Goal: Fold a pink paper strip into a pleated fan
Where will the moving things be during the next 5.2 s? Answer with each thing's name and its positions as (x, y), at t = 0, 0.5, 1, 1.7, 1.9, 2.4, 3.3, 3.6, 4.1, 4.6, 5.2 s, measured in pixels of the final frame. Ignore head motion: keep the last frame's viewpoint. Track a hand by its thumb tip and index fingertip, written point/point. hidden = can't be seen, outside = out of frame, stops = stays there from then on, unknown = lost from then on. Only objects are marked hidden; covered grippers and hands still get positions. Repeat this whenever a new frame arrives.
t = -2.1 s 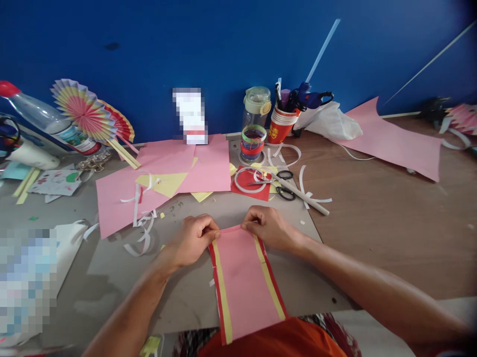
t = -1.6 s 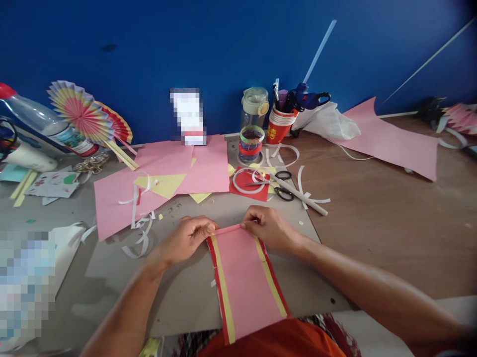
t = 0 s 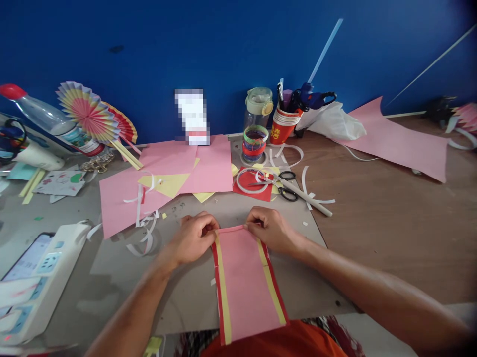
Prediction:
pink paper strip with red and yellow borders: (245, 281) (244, 281) (237, 269) (233, 214) (231, 220) (232, 220) (228, 218) stops
left hand: (214, 231)/(216, 235) (215, 227)/(215, 234) (209, 222)/(210, 230) (208, 261)/(220, 259) (210, 263)/(222, 262) (215, 257)/(222, 263) (215, 253)/(221, 261) (215, 253)/(219, 262) (210, 259)/(220, 263) (209, 259)/(219, 263) (215, 257)/(216, 263)
right hand: (251, 225)/(253, 230) (251, 224)/(252, 230) (253, 219)/(247, 226) (267, 254)/(260, 255) (262, 252)/(259, 257) (258, 249)/(261, 255) (256, 246)/(258, 247) (257, 244)/(256, 247) (263, 251)/(263, 261) (273, 238)/(262, 239) (261, 247)/(266, 251)

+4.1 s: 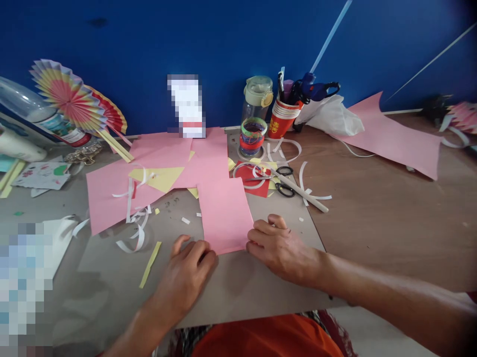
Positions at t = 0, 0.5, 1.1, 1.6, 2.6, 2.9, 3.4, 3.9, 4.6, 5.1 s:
pink paper strip with red and yellow borders: (225, 213) (226, 214) (225, 213) (227, 216) (247, 310) (245, 310) (245, 304) (244, 301) (245, 305) (246, 306)
left hand: (204, 256)/(215, 259) (204, 256)/(214, 260) (209, 254)/(210, 260) (206, 248)/(207, 254) (211, 261)/(214, 243) (211, 250)/(215, 252) (207, 254)/(220, 251) (212, 253)/(233, 249) (204, 254)/(228, 246) (203, 258)/(226, 250)
right hand: (258, 247)/(259, 257) (269, 234)/(259, 235) (257, 243)/(261, 247) (257, 239)/(258, 242) (270, 249)/(267, 256) (260, 244)/(255, 244) (256, 240)/(256, 236) (256, 239)/(257, 236) (255, 241)/(263, 235) (255, 241)/(262, 235)

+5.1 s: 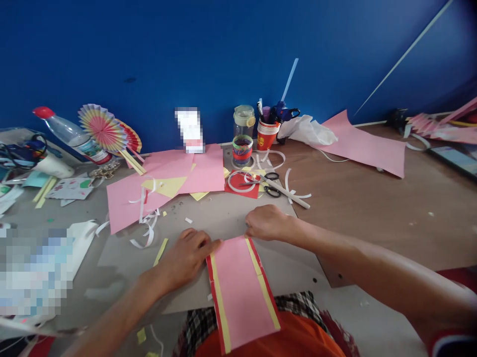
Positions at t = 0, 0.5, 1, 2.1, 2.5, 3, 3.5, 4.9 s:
left hand: (203, 249)/(222, 242) (202, 242)/(214, 235) (210, 246)/(210, 252) (211, 248)/(212, 254) (209, 252)/(214, 256) (211, 246)/(213, 251) (210, 245)/(211, 252) (203, 260)/(214, 249)
right hand: (247, 234)/(254, 231) (247, 234)/(255, 230) (252, 224)/(250, 229) (247, 237)/(245, 239) (246, 241)/(247, 245) (246, 236)/(246, 240) (249, 234)/(247, 238) (254, 253)/(251, 253)

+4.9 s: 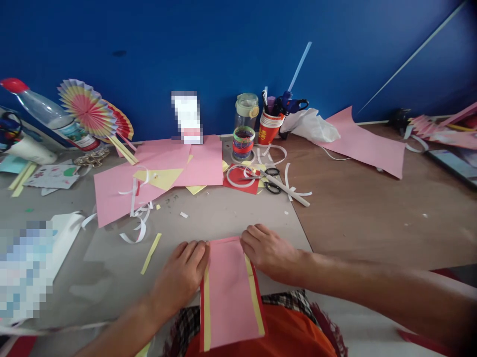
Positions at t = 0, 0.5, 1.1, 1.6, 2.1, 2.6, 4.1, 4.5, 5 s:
pink paper strip with red and yellow borders: (230, 292) (229, 293) (230, 292) (229, 290) (230, 293) (230, 292) (235, 292) (230, 289) (202, 139)
left hand: (199, 257)/(210, 246) (189, 257)/(210, 244) (206, 256)/(222, 245) (206, 252)/(221, 244) (208, 256)/(221, 243) (196, 256)/(212, 246) (207, 244)/(208, 249) (205, 239)/(208, 244) (174, 160)/(177, 157)
right hand: (252, 251)/(249, 251) (250, 251)/(247, 252) (251, 257)/(248, 253) (252, 236)/(240, 234) (240, 251)/(228, 239) (240, 250)/(228, 241) (247, 236)/(242, 233) (246, 235)/(242, 231) (247, 139)/(233, 144)

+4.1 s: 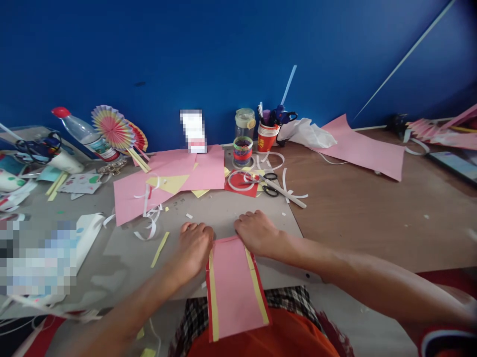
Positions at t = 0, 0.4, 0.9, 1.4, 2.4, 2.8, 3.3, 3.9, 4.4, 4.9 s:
pink paper strip with red and yellow borders: (235, 286) (230, 281) (202, 148) (214, 217) stops
left hand: (209, 241)/(210, 246) (208, 236)/(210, 240) (181, 165)/(183, 162) (202, 249)/(211, 249) (203, 241)/(206, 248) (202, 241)/(207, 248) (200, 243)/(205, 247) (202, 243)/(208, 245) (201, 243)/(206, 248) (195, 248)/(205, 249)
right hand: (247, 234)/(242, 232) (245, 233)/(241, 230) (237, 147)/(228, 152) (239, 240)/(240, 244) (237, 235)/(237, 236) (237, 234)/(238, 233) (237, 234)/(240, 234) (237, 237)/(244, 233) (236, 236)/(247, 228) (235, 235)/(249, 225)

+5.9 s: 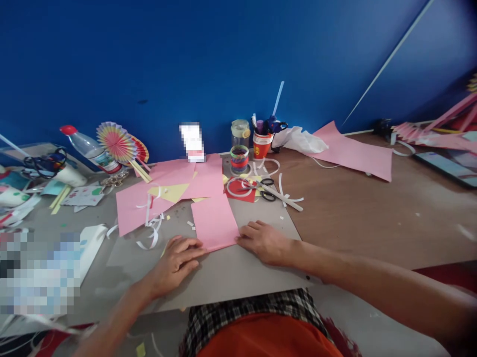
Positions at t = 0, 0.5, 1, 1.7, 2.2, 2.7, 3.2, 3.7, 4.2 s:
pink paper strip with red and yellow borders: (214, 221) (213, 221) (219, 220) (224, 235) (246, 306) (237, 287) stops
left hand: (195, 258)/(206, 253) (210, 257)/(217, 249) (210, 237)/(216, 230) (214, 238)/(217, 237) (216, 260)/(215, 264) (210, 244)/(215, 248) (207, 250)/(210, 252) stops
right hand: (247, 247)/(237, 241) (237, 242)/(242, 244) (241, 227)/(236, 223) (240, 227)/(240, 234) (250, 247)/(249, 252) (234, 236)/(234, 242) (234, 237)/(235, 242) (239, 238)/(239, 239) (241, 238)/(240, 239)

